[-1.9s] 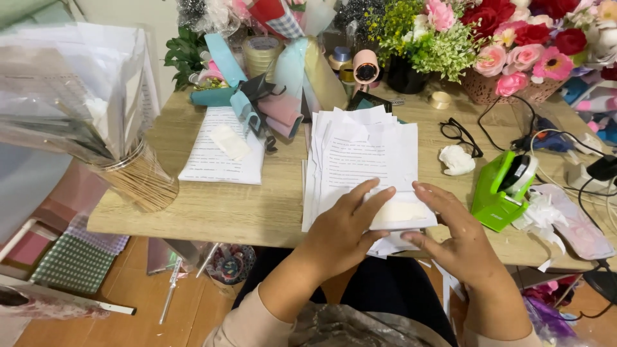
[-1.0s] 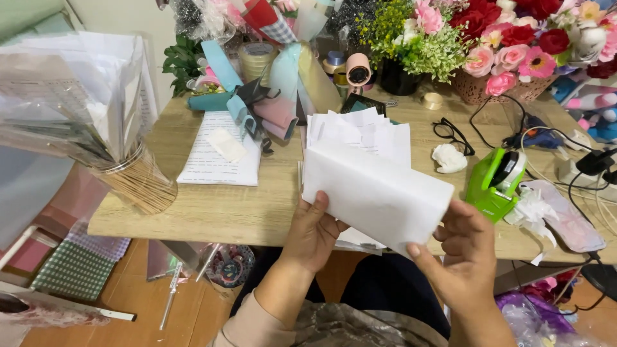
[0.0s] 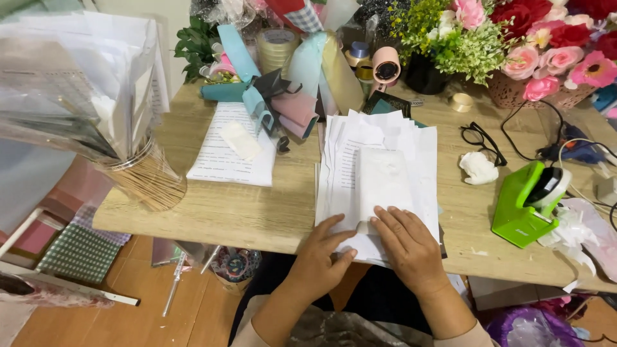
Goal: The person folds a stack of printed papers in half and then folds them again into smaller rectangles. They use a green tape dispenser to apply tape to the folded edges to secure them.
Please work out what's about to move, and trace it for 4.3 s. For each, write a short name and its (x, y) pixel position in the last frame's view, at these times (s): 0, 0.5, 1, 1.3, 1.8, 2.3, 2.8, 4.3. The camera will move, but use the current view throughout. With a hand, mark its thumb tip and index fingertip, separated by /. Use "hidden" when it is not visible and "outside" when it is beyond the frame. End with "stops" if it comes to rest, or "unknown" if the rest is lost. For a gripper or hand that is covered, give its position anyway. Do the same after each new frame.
left hand: (353, 253)/(354, 234) (344, 235)/(340, 214) (348, 233)/(339, 204) (357, 229)/(335, 197) (348, 219)/(333, 188) (354, 224)/(345, 197) (350, 229)/(337, 200) (375, 217)/(344, 193)
right hand: (381, 229)/(374, 217) (378, 236)/(369, 228) (402, 242)/(419, 217) (409, 239)/(425, 218) (413, 242)/(428, 217) (420, 240)/(433, 219) (416, 245)/(433, 239) (394, 245)/(418, 202)

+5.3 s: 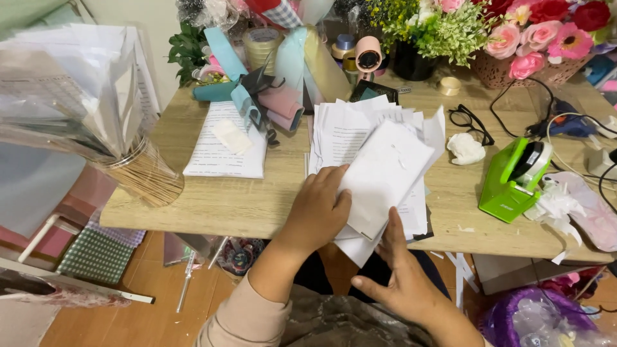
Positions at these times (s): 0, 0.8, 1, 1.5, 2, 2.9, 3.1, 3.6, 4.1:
white rectangular block: (384, 178) (366, 201) (363, 203) (363, 204) (367, 204) (369, 202) stops
printed wrapping sheet of paper: (388, 187) (371, 215) (370, 216) (371, 216) (374, 216) stops
left hand: (345, 190)/(347, 165) (324, 190)/(326, 181) (324, 192)/(326, 188) (331, 188)/(332, 187) (338, 183)/(338, 184) (385, 225)/(349, 185) (381, 227)/(350, 187) (375, 229)/(352, 185) (375, 231)/(353, 184)
right hand: (356, 275)/(397, 206) (386, 228)/(364, 201) (386, 228)/(349, 187) (387, 230)/(351, 188) (384, 234)/(355, 176) (383, 234)/(358, 178) (394, 243)/(382, 193) (395, 249)/(397, 239) (390, 231)/(390, 228)

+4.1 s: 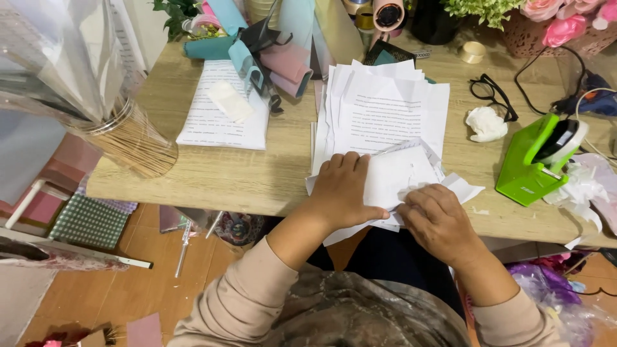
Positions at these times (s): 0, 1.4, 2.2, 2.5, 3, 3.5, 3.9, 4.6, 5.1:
left hand: (387, 212)/(364, 160) (381, 215)/(366, 164) (382, 228)/(369, 165) (379, 230)/(384, 173) (380, 221)/(382, 181) stops
right hand: (401, 211)/(402, 208) (412, 212)/(417, 196) (406, 218)/(383, 151) (407, 218)/(387, 156) (406, 219)/(384, 155) (405, 218)/(384, 161) (411, 220)/(392, 157) (564, 169)/(556, 181) (561, 166)/(560, 171)

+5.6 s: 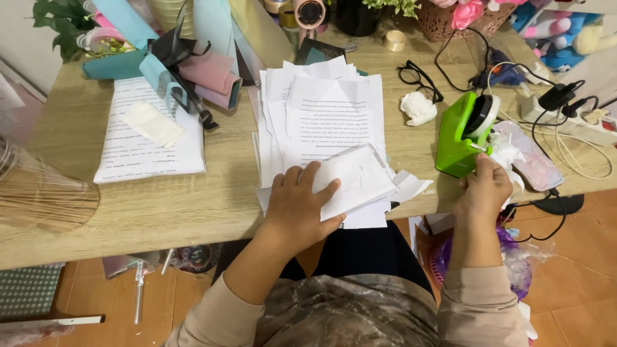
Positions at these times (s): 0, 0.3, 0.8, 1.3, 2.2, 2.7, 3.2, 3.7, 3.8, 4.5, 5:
white rectangular block: (347, 185) (346, 185) (347, 187) (348, 186) (346, 185) (347, 184) (345, 187) (333, 157) (323, 138) (328, 149) (327, 167)
printed wrapping sheet of paper: (349, 193) (348, 192) (349, 195) (350, 194) (349, 196) (350, 195) (349, 195) (339, 164) (323, 138) (328, 149) (327, 167)
left hand: (342, 218)/(335, 183) (342, 218)/(335, 183) (343, 216)/(334, 186) (343, 216)/(335, 186) (340, 217)/(334, 186) (340, 217)/(334, 186) (336, 222)/(334, 186) (314, 188)/(311, 147) (292, 162)/(301, 142) (323, 176)/(332, 159) (329, 187)/(338, 183)
right hand: (483, 155)/(482, 167) (477, 155)/(480, 161) (474, 156)/(474, 163) (450, 161)/(451, 166) (355, 212)/(354, 213) (355, 208)/(355, 210) (359, 208)/(381, 182) (355, 237)/(371, 210) (354, 231)/(365, 211) (379, 224)/(392, 214) (359, 177)/(359, 153)

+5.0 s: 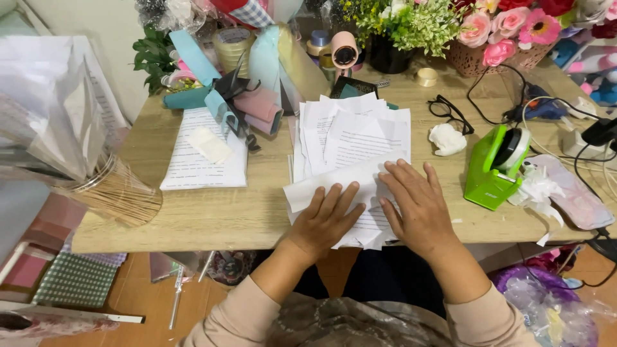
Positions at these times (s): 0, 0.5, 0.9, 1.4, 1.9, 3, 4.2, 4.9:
left hand: (353, 207)/(362, 204) (342, 207)/(357, 199) (347, 199)/(352, 199) (341, 201)/(353, 199) (341, 201)/(353, 199) (342, 212)/(356, 204) (350, 215)/(361, 207) (344, 213)/(356, 204)
right hand: (381, 199)/(382, 177) (383, 196)/(379, 194) (469, 185)/(489, 170) (516, 174)/(515, 182) (523, 180)/(523, 190) (487, 196)/(488, 199) (376, 206)/(401, 202) (372, 213)/(382, 206)

